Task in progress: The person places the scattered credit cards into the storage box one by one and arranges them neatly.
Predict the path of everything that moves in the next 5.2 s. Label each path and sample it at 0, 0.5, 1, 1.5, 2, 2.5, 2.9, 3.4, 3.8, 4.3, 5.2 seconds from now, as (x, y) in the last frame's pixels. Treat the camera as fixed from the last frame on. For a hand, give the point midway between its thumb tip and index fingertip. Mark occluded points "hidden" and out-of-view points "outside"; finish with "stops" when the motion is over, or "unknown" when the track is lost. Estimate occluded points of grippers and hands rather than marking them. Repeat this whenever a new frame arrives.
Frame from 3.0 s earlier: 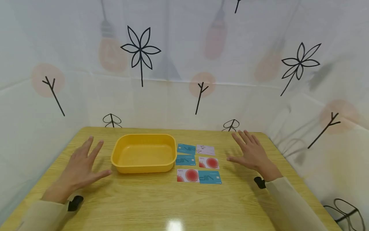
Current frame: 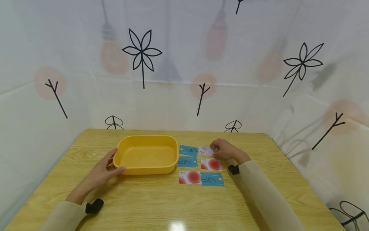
pale pink patterned card: (208, 151) (209, 151) (209, 150) (210, 150) (210, 150) (210, 148) (206, 144) (200, 139) (193, 137) (182, 134) (160, 136)
right hand: (216, 152) (218, 153) (218, 152) (219, 152) (216, 152) (216, 150) (213, 145) (206, 141) (199, 138) (188, 136) (166, 138)

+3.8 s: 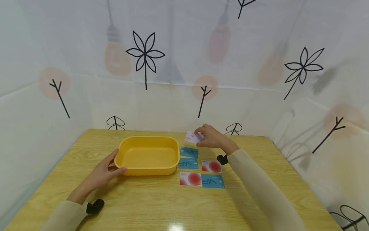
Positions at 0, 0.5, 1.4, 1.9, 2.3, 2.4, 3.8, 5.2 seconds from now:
pale pink patterned card: (194, 138) (183, 136) (162, 137) (150, 139) (147, 141) (146, 143) (138, 152) (137, 154)
right hand: (200, 139) (190, 137) (168, 139) (156, 140) (153, 142) (152, 143) (143, 155) (143, 157)

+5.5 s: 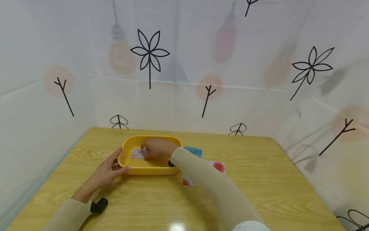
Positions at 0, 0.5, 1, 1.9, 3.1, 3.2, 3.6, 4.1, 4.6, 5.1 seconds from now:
right hand: (147, 155) (148, 147) (156, 146) (183, 149) (193, 148) (194, 149) (197, 151) (197, 153) (199, 153) (201, 152)

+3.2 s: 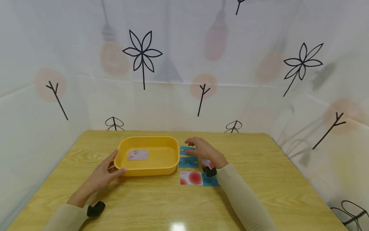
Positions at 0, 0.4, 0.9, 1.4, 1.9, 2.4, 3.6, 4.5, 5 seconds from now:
right hand: (190, 148) (193, 150) (194, 152) (195, 151) (198, 151) (200, 151) (201, 152) (199, 152) (198, 153)

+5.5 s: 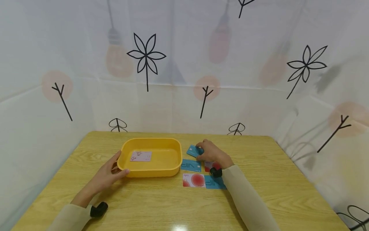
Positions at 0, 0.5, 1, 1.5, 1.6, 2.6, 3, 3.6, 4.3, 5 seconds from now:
teal VIP card: (195, 151) (197, 148) (197, 146) (194, 143) (194, 143) (185, 142) (176, 142) (167, 145) (164, 147) (162, 150)
right hand: (201, 153) (202, 150) (202, 148) (199, 146) (199, 146) (189, 144) (181, 144) (172, 147) (168, 149) (166, 150)

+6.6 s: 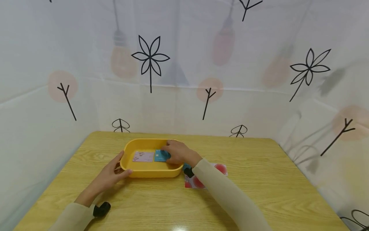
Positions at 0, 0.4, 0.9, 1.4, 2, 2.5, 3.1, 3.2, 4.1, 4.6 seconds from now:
right hand: (168, 156) (168, 157) (169, 158) (169, 159) (168, 153) (176, 152) (192, 153) (194, 153) (205, 156) (213, 159)

